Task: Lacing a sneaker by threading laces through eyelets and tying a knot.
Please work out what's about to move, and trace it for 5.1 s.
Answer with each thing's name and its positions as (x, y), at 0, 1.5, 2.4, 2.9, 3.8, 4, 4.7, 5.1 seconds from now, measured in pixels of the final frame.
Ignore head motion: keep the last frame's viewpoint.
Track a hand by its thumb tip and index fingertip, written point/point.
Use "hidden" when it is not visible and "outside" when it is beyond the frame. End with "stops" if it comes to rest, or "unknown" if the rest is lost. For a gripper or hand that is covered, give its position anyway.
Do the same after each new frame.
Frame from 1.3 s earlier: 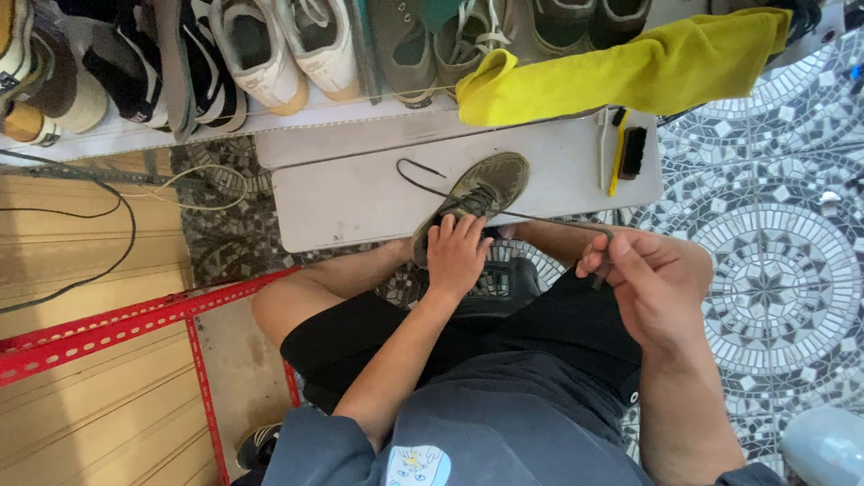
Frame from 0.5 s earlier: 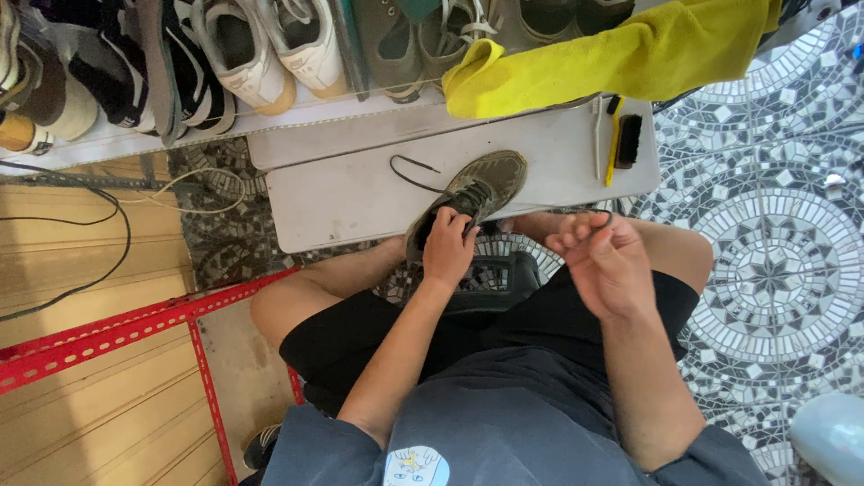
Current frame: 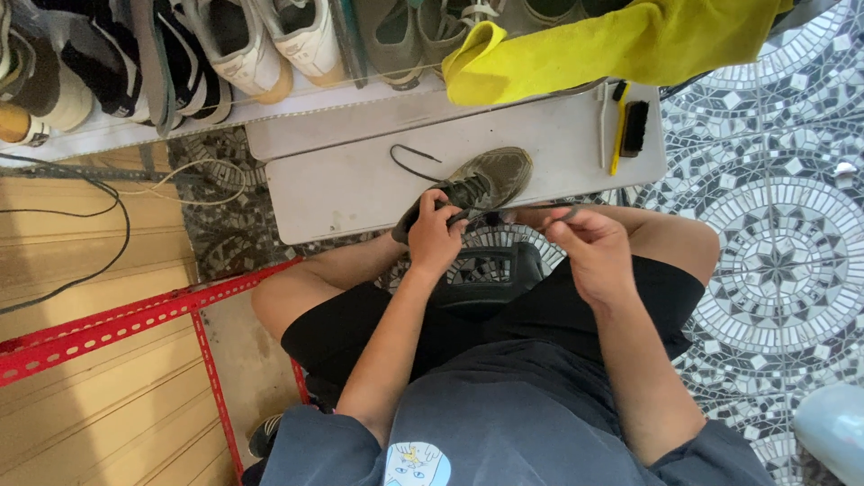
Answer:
olive green sneaker: (470, 190) (536, 227) (529, 231) (523, 224) (476, 257) (469, 254) (448, 191) (453, 192)
dark olive shoelace: (502, 207) (546, 239) (532, 270) (527, 271) (467, 272) (462, 261) (455, 201) (464, 203)
left hand: (464, 217)/(460, 216) (497, 296)/(492, 269) (500, 310)/(497, 283) (502, 312)/(493, 292) (421, 266)/(441, 267) (428, 265)/(433, 264) (465, 219)/(460, 219) (467, 226)/(468, 211)
right hand: (552, 225)/(552, 212) (517, 271)/(501, 288) (514, 303)/(505, 303) (510, 300)/(506, 296) (543, 292)/(548, 234) (594, 226)/(615, 173) (462, 218)/(463, 224) (470, 212)/(476, 213)

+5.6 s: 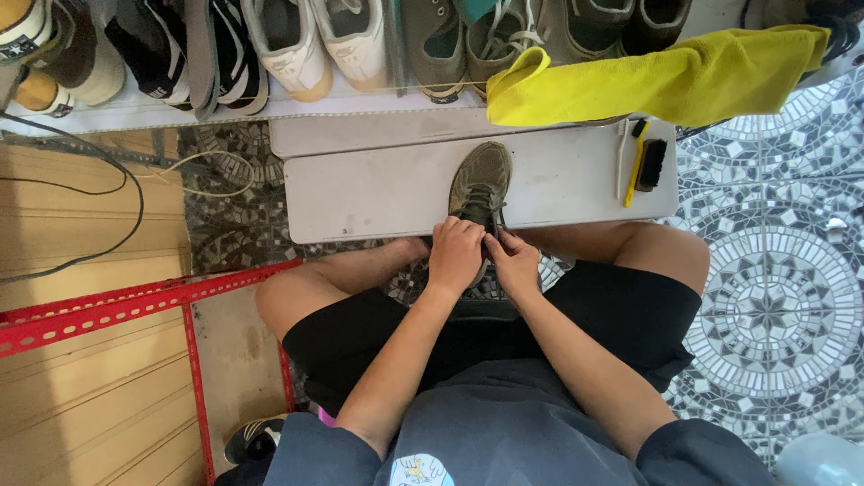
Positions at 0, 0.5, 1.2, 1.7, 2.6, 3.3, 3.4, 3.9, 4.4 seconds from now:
dark olive shoelace: (486, 213) (494, 213) (496, 214) (488, 203) (517, 199) stops
left hand: (482, 231)/(483, 229) (492, 228)/(488, 233) (489, 226)/(482, 231) (489, 226)/(485, 226) (489, 220)/(481, 226) (489, 224)/(487, 223) (490, 222)/(487, 222) (482, 219)/(479, 222) (485, 227)/(467, 202)
right hand: (486, 235)/(494, 229) (490, 238)/(491, 231) (494, 242)/(499, 239) (498, 204)/(499, 196) (565, 175)/(567, 175) (563, 181)/(559, 184) (564, 182)/(562, 185) (571, 184)/(568, 184) (577, 184)/(580, 179)

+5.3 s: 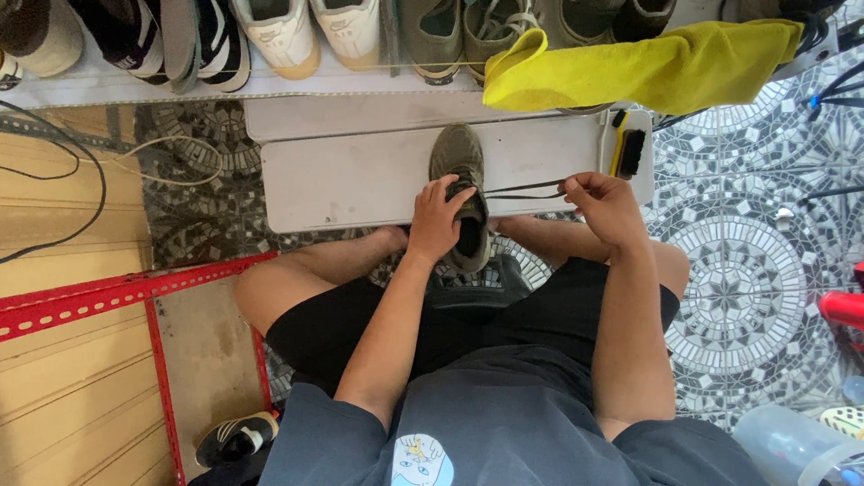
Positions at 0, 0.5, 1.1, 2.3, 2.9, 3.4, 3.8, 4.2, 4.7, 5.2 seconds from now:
dark olive shoelace: (513, 192) (512, 205) (508, 208) (508, 208) (485, 210) (475, 197) (482, 203) (486, 207) (484, 207) (500, 215)
right hand: (566, 181)/(563, 183) (566, 183)/(555, 200) (538, 204)/(535, 207) (547, 196)/(543, 215) (506, 201)/(501, 201) (481, 203)/(482, 200) (488, 210)/(491, 209) (493, 212)/(498, 210) (497, 202)/(497, 221) (527, 217)/(523, 223)

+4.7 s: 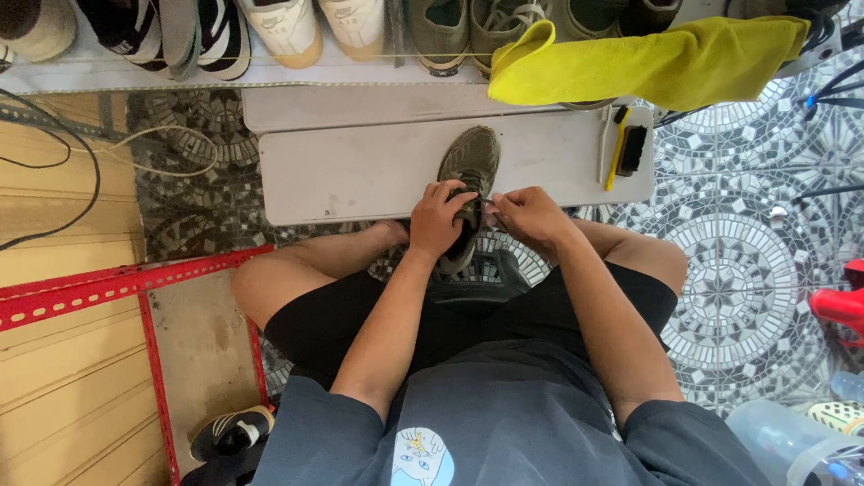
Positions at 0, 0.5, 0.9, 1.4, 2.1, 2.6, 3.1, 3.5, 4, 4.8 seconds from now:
olive green sneaker: (464, 190) (464, 190) (465, 190) (465, 191) (464, 191) (466, 191) (467, 192) (467, 190) (465, 170) (466, 168)
dark olive shoelace: (485, 201) (502, 210) (485, 207) (484, 200) (513, 202) (509, 197) (512, 190) (513, 181) (511, 161) (524, 160)
left hand: (456, 218)/(474, 197) (456, 215)/(474, 194) (456, 215)/(475, 196) (456, 218)/(473, 197) (456, 214)/(470, 204) (457, 213)/(474, 198) (472, 210)/(475, 205) (474, 227)/(479, 192) (460, 194)/(473, 167) (475, 178)/(476, 179)
right hand: (498, 197)/(498, 216) (530, 211)/(525, 218) (521, 182)/(516, 184) (489, 205)/(488, 201) (561, 192)/(552, 203) (540, 192)/(532, 194) (547, 174)/(541, 175) (548, 157)/(540, 157) (545, 151)/(534, 149) (562, 140)/(551, 151)

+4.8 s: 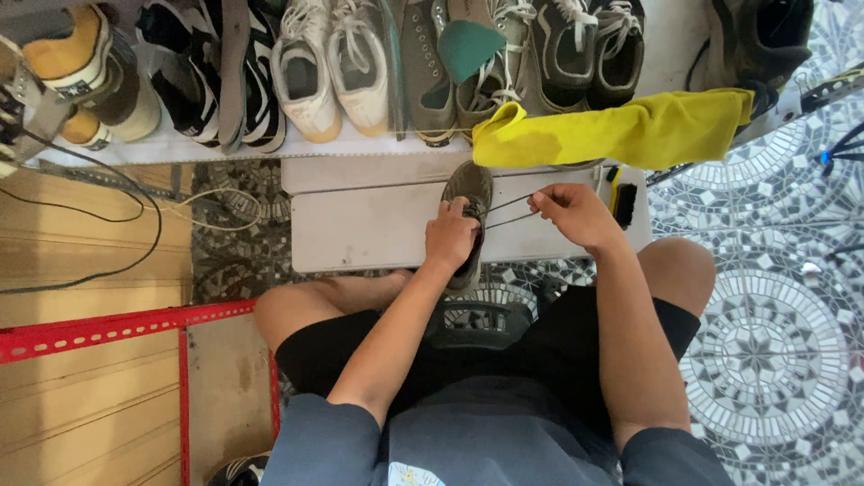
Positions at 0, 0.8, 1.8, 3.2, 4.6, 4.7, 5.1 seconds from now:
left hand: (474, 229)/(476, 230) (480, 225)/(474, 226) (478, 222)/(475, 224) (480, 225)/(477, 222) (480, 220)/(477, 223) (479, 221)/(476, 221) (479, 212)/(476, 232)
right hand: (536, 194)/(530, 204) (538, 188)/(535, 199) (532, 180)/(528, 190) (530, 167)/(529, 189) (528, 175)/(530, 195) stops

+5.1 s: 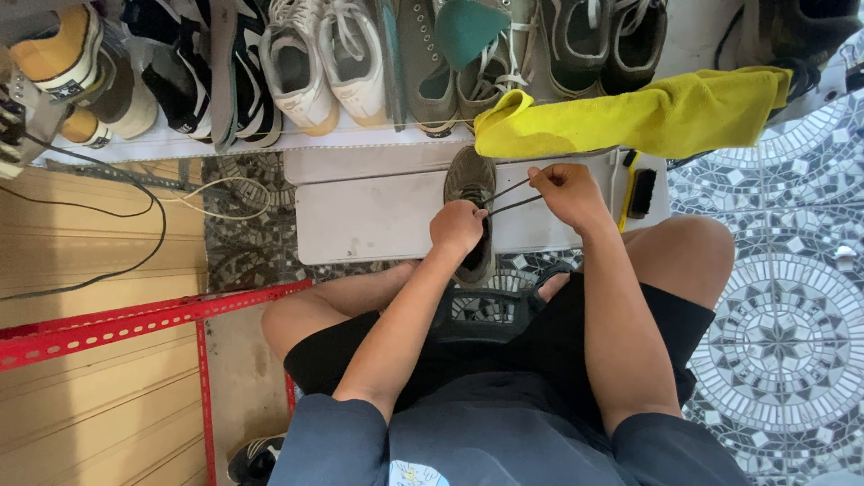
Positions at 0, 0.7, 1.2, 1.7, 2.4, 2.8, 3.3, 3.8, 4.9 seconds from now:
dark olive shoelace: (506, 200) (509, 200) (512, 199) (508, 206) (503, 213) (503, 214) (503, 216) (503, 215) (481, 215)
left hand: (482, 206)/(480, 225) (483, 216)/(478, 231) (488, 215)/(482, 219) (481, 213)/(476, 218) (480, 217)/(477, 223) (479, 219)/(476, 224) (475, 217)/(474, 222) (480, 221)/(476, 227) (457, 224)/(453, 231)
right hand: (530, 170)/(532, 186) (533, 171)/(534, 187) (538, 170)/(539, 187) (535, 199)/(547, 199) (524, 227)/(539, 217) (478, 233)/(492, 205) (486, 239)/(491, 198) (481, 236)/(484, 199) (484, 237)/(486, 212)

